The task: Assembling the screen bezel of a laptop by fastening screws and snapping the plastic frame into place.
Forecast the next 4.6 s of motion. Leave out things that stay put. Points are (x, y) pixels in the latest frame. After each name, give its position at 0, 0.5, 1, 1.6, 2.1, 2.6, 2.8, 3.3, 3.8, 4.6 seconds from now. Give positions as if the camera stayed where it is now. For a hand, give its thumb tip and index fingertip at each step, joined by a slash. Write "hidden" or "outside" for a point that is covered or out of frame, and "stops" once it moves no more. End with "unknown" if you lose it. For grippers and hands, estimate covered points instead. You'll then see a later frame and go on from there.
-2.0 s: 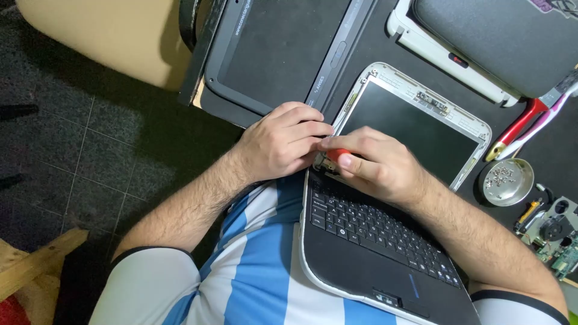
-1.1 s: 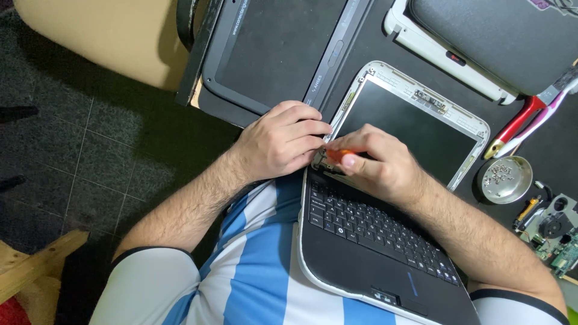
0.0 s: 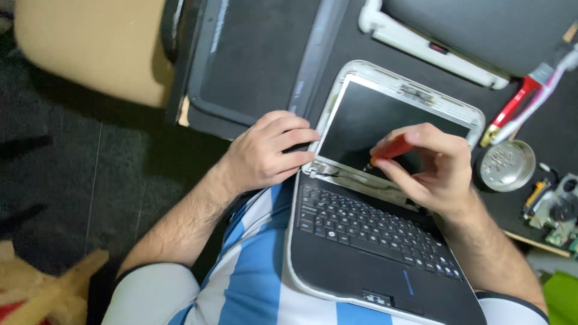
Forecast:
red-orange screwdriver: (388, 150) outside outside outside outside outside outside (575, 174) (562, 168) outside
left hand: (313, 157)/(314, 155) (319, 157)/(325, 149) (295, 115)/(317, 107) (362, 119)/(362, 118) (367, 118)/(364, 121) (364, 120)/(364, 120) (363, 121)/(362, 121) (361, 121)/(361, 121) (361, 120)/(362, 121) (366, 116)/(361, 122)
right hand: (375, 161)/(404, 129) (575, 176)/outside (567, 161)/outside outside outside outside outside (570, 167)/outside (547, 161)/outside outside

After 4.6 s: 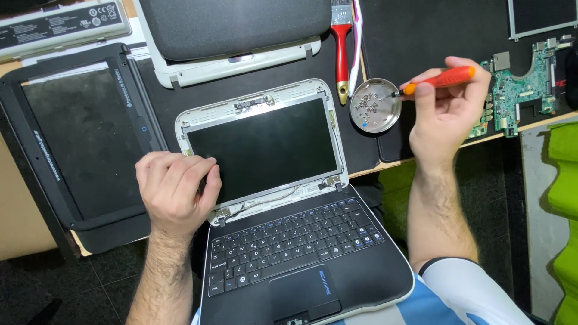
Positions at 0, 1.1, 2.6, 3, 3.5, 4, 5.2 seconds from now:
red-orange screwdriver: (433, 82) (420, 89) (419, 93) (404, 118) (378, 145) stops
left hand: (213, 159)/(213, 166) (365, 121)/(371, 101) (372, 113)/(369, 106) (333, 127)/(333, 120) (330, 169)/(330, 169) (336, 175)/(334, 169) (336, 172)/(335, 166)
right hand: (425, 76)/(447, 66) (418, 85)/(434, 64) (419, 88)/(436, 72) (403, 117)/(435, 81) (376, 145)/(397, 113) (374, 145)/(395, 115) (374, 149)/(395, 120)

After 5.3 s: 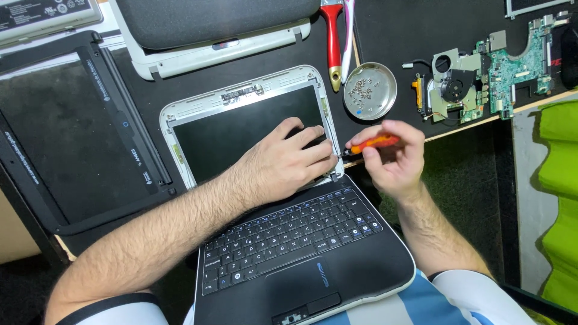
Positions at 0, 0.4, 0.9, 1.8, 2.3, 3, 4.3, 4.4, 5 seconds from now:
red-orange screwdriver: (371, 144) (363, 159) (358, 159) (362, 159) (362, 157) (360, 157) (399, 87) (405, 84) (196, 86)
left hand: (329, 164)/(328, 157) (327, 163)/(326, 160) (326, 163)/(324, 160) (328, 161)/(326, 158) (328, 162)/(328, 158) (208, 158)/(209, 146) (181, 186)/(179, 163) (181, 185)/(180, 163) (160, 153)/(169, 153)
right hand: (365, 147)/(385, 119) (349, 163)/(373, 163) (347, 162)/(364, 158) (351, 160)/(376, 156) (351, 158)/(373, 153) (348, 160)/(366, 154) (391, 87)/(426, 74) (397, 85)/(434, 72) (186, 91)/(185, 36)

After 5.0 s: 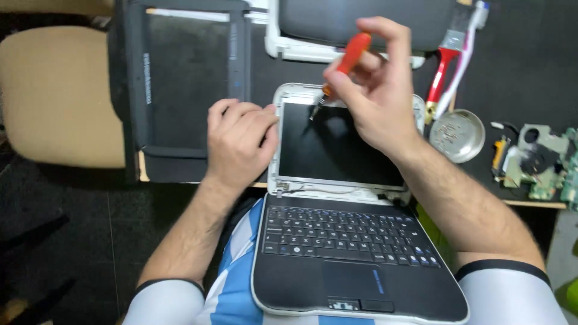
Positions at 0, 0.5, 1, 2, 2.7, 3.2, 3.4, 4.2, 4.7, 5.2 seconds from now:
red-orange screwdriver: (341, 72) (289, 60) (293, 58) (294, 59) (274, 84) (266, 99) (254, 101) (267, 94) (271, 91) (275, 93)
left hand: (270, 117)/(277, 120) (280, 120)/(281, 118) (287, 122)/(281, 114) (296, 126)/(281, 108) (296, 127)/(278, 115) (295, 128)/(281, 114) (295, 128)/(281, 113) stops
right hand: (328, 73)/(359, 29) (289, 67)/(301, 28) (289, 68)/(301, 29) (291, 72)/(306, 32) (286, 89)/(284, 67) (283, 100)/(282, 87) (277, 100)/(265, 81) (288, 95)/(289, 79) (286, 92)/(288, 77) (288, 95)/(292, 83)

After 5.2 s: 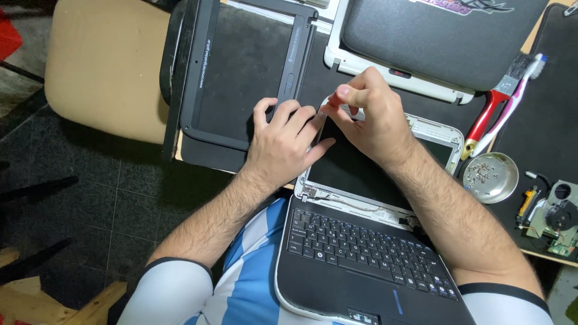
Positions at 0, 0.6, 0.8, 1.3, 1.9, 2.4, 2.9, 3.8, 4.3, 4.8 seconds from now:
red-orange screwdriver: (334, 100) (535, 89) (573, 103) (546, 127) stops
black plastic screen bezel: (247, 72) (247, 72) (247, 72) (244, 75) (349, 116) (426, 135) (401, 155) (388, 158) stops
left hand: (332, 137)/(323, 116) (325, 128)/(322, 121) (300, 119)/(300, 121) (290, 135)/(268, 111) (309, 196)/(330, 169) (308, 163)/(311, 143) (304, 190)/(303, 177) (303, 192)/(297, 174) stops
right hand: (331, 103)/(340, 93) (492, 100)/(531, 60) (555, 118)/outside (511, 144)/(558, 111) (489, 210)/(465, 145) (446, 224)/(463, 209) (436, 220)/(457, 193) (428, 223)/(454, 196) (426, 224)/(452, 195) (425, 222)/(450, 193)

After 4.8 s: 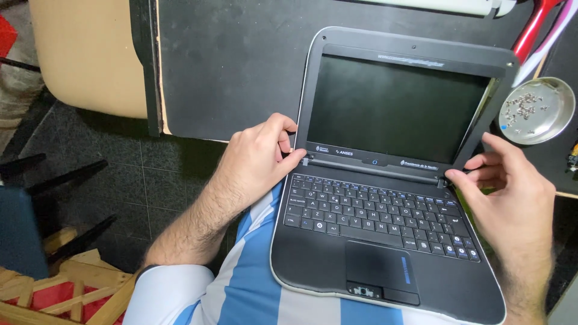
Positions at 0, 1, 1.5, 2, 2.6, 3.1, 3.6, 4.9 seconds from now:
small black and white laptop: (373, 177) (385, 170) (377, 171) (375, 172) (379, 167) (374, 168) (379, 167) (408, 149)
black plastic screen bezel: (396, 104) (405, 94) (394, 99) (393, 101) (406, 90) (403, 92) (405, 96) (432, 87)
left hand: (302, 154)/(292, 132) (294, 139)/(298, 127) (283, 146)/(292, 124) (284, 136)/(295, 119) (290, 117)/(300, 116) (289, 118)/(304, 115) (295, 67)/(315, 51) (339, 31)/(341, 32)
right hand: (450, 175)/(481, 137) (467, 164)/(480, 135) (463, 183)/(478, 140) (460, 182)/(473, 144) (471, 156)/(476, 128) (478, 150)/(467, 146) (485, 147)/(472, 127) (550, 87)/(528, 84)

